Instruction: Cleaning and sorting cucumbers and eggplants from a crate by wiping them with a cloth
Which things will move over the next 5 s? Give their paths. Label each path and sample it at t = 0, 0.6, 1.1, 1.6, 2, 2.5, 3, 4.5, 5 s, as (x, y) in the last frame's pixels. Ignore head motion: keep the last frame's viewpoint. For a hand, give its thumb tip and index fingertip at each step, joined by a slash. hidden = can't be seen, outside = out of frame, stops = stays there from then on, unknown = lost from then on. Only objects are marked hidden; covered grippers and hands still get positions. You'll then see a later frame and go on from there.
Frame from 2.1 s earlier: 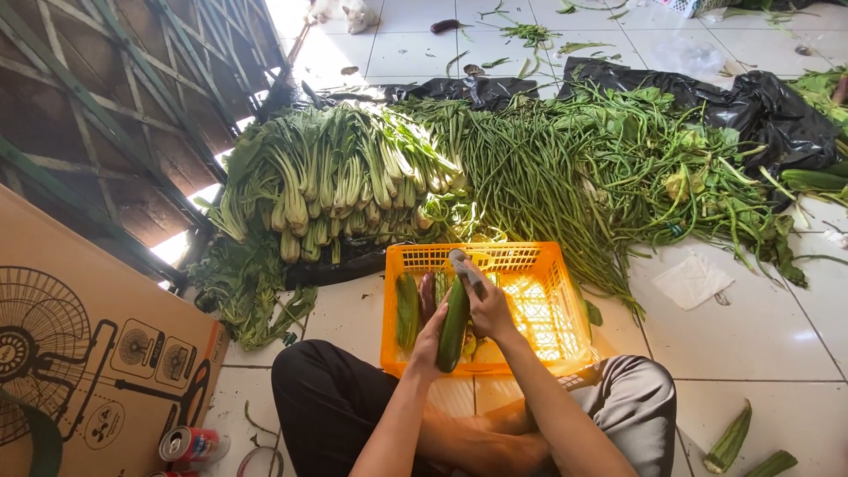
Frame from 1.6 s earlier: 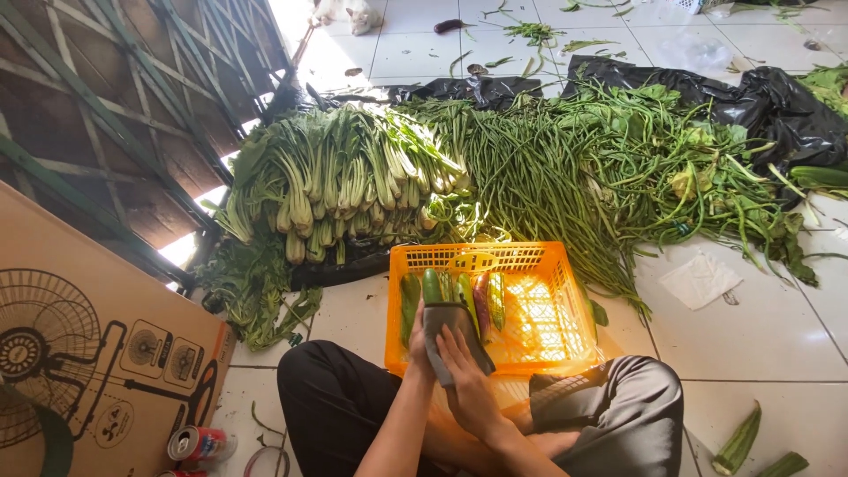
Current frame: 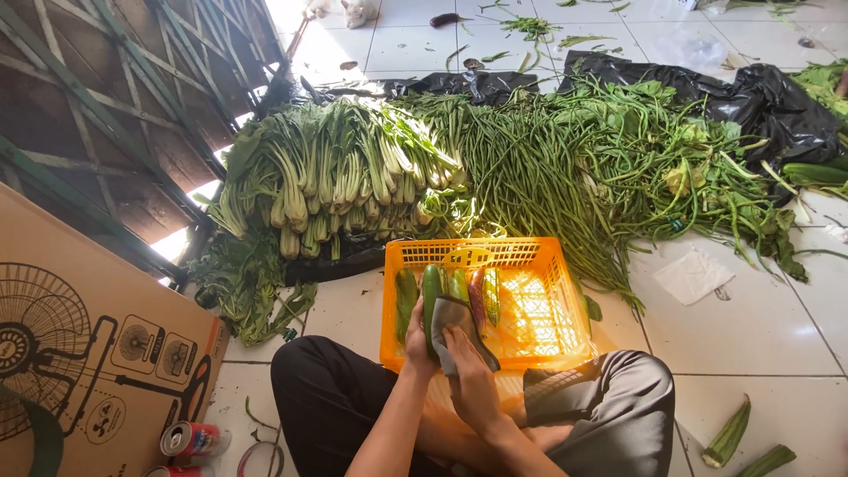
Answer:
green cucumber: (432, 307) (449, 314) (462, 315) (478, 327) (475, 330) (446, 295) (460, 300) (460, 314) (444, 279)
gray cloth: (458, 331) (463, 286) (478, 285) (506, 304) (508, 302) (482, 310) (490, 331) (473, 287) (454, 311)
left hand: (419, 303)/(434, 291) (438, 296)/(442, 276) (457, 299)/(455, 279) (479, 308)/(486, 298) (476, 308)/(481, 295) (432, 287)/(433, 283) (462, 305)/(452, 286) (435, 289)/(456, 278) (409, 294)/(433, 275)
right hand: (446, 365)/(444, 331) (465, 302)/(461, 279) (485, 295)/(481, 272) (511, 289)/(510, 299) (490, 289)/(504, 303) (476, 294)/(476, 306) (491, 296)/(493, 316) (462, 266)/(469, 239) (440, 343)/(431, 314)

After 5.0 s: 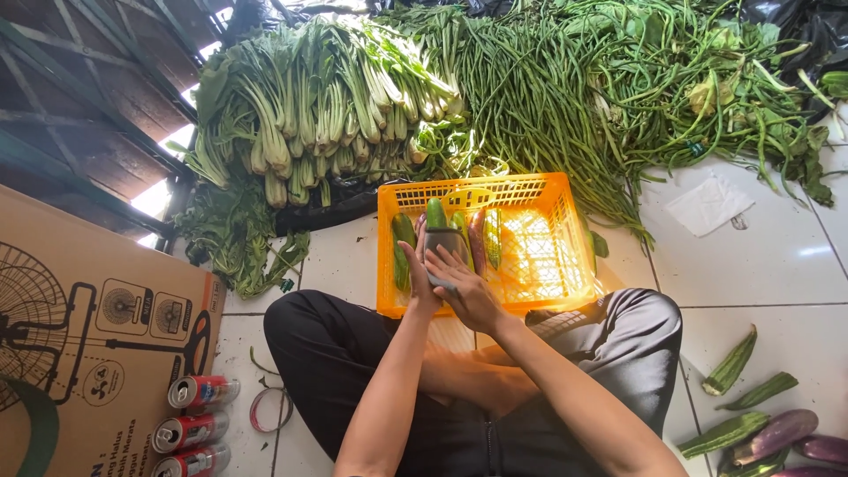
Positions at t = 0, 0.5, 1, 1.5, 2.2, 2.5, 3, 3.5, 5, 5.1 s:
green cucumber: (436, 223) (434, 242) (448, 248) (449, 249) (454, 251) (462, 256) (446, 250) stops
gray cloth: (447, 256) (469, 283) (499, 232) (485, 241) (476, 222) (496, 208) (505, 212) (476, 211) (486, 225) (489, 226)
left hand: (399, 239)/(425, 219) (393, 239)/(419, 217) (415, 236)/(443, 224) (441, 237)/(442, 223) (450, 241)/(448, 223) (458, 246)/(456, 228) (455, 246)/(445, 228) (466, 254)/(448, 232) (466, 262)/(444, 230) (468, 261)/(445, 230)
right hand: (432, 289)/(422, 260) (472, 261)/(457, 286) (509, 213)/(501, 220) (494, 222)/(492, 233) (481, 224)/(478, 237) (518, 208)/(498, 206) (524, 208)/(509, 204) (517, 217)/(492, 209) (519, 221)/(495, 214) (493, 234)/(492, 225)

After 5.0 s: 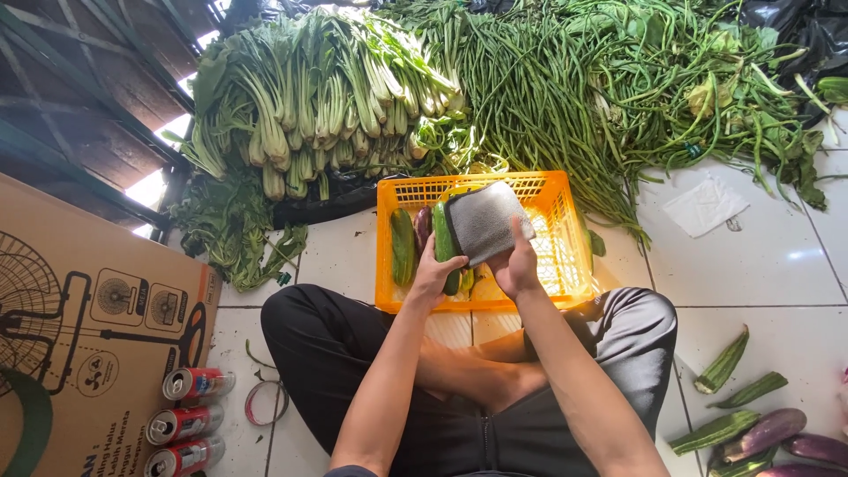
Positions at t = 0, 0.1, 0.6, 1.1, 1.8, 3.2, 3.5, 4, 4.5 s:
green cucumber: (445, 244) (445, 243) (462, 265) (438, 244) (420, 223) (448, 233) (442, 224) (446, 235) (442, 233)
gray cloth: (488, 221) (490, 223) (483, 229) (459, 240) (447, 249) (465, 223) (459, 230) stops
left hand: (467, 259)/(446, 226) (469, 258)/(446, 226) (461, 244)/(462, 229) (426, 208)/(452, 209) (413, 228)/(418, 212) (445, 231)/(442, 214) (440, 227)/(435, 209) (442, 232)/(441, 215) (442, 229)/(437, 217)
right hand: (521, 218)/(497, 211) (494, 230)/(494, 221) (469, 241)/(469, 218) (453, 255)/(443, 228) (455, 276)/(441, 247) (458, 243)/(458, 212) (454, 245)/(453, 220) (461, 243)/(459, 223) (462, 241)/(454, 221)

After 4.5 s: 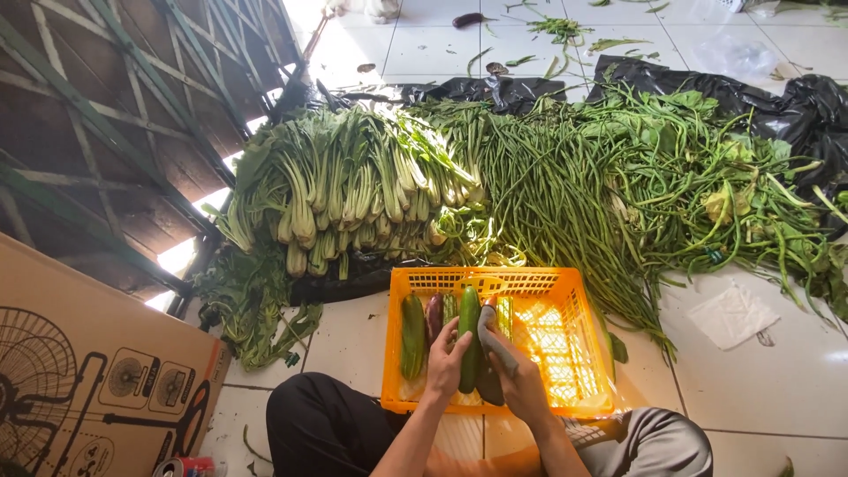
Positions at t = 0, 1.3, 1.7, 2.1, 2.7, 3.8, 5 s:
green cucumber: (468, 338) (483, 344) (497, 344) (502, 348) (499, 351) (494, 340) (477, 338)
gray cloth: (492, 347) (506, 336) (526, 336) (533, 341) (530, 345) (519, 354) (541, 336)
left hand: (468, 336)/(462, 317) (480, 344)/(480, 316) (496, 367)/(493, 331) (500, 373)/(501, 338) (502, 379)/(501, 338) (494, 359)/(488, 330) (474, 338)/(475, 319)
right hand: (491, 357)/(483, 333) (497, 355)/(494, 321) (522, 346)/(519, 319) (534, 344)/(521, 342) (523, 347)/(528, 329) (526, 349)/(515, 346) (562, 346)/(541, 369)

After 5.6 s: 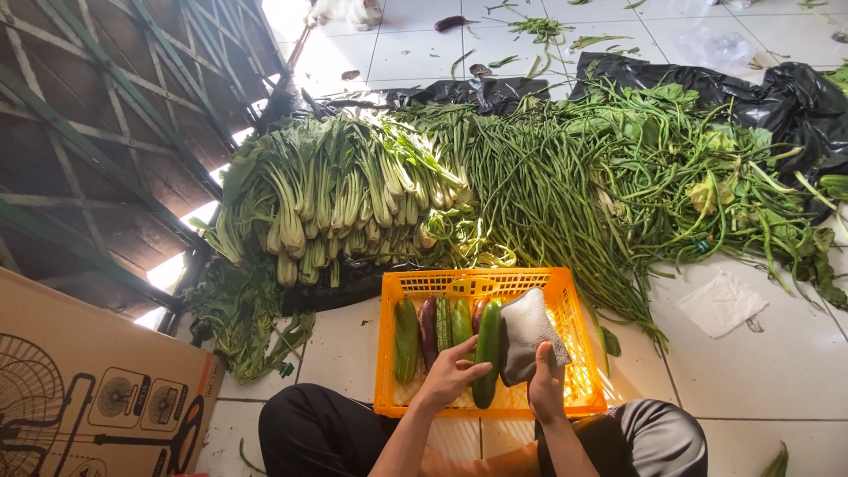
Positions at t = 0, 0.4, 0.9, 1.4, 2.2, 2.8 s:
green cucumber: (488, 352) (457, 332) (452, 328) (483, 355) (469, 345) (482, 355)
gray cloth: (529, 335) (493, 352) (492, 357) (511, 345) (505, 350) (513, 354)
left hand: (489, 370)/(483, 336) (468, 352)/(447, 319) (456, 340)/(437, 317) (479, 355)/(483, 340) (465, 344)/(468, 330) (479, 359)/(482, 337)
right hand: (547, 346)/(526, 343) (500, 360)/(488, 352) (495, 368)/(483, 349) (510, 355)/(501, 332) (510, 353)/(497, 351) (517, 352)/(506, 362)

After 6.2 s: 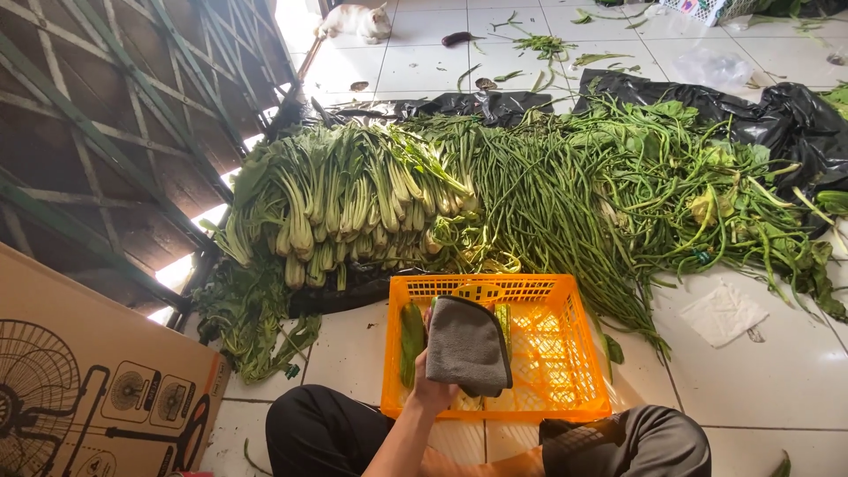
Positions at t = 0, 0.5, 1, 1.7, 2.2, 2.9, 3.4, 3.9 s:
gray cloth: (468, 346) (468, 346) (469, 339) (495, 335) (509, 338) (537, 310) (518, 325) (500, 340)
left hand: (442, 344)/(459, 344) (440, 342)/(452, 339) (438, 338)/(452, 338) (477, 360)/(476, 327) (484, 365)/(479, 327) (475, 348)/(457, 319) (488, 367)/(487, 333) (479, 356)/(475, 327)

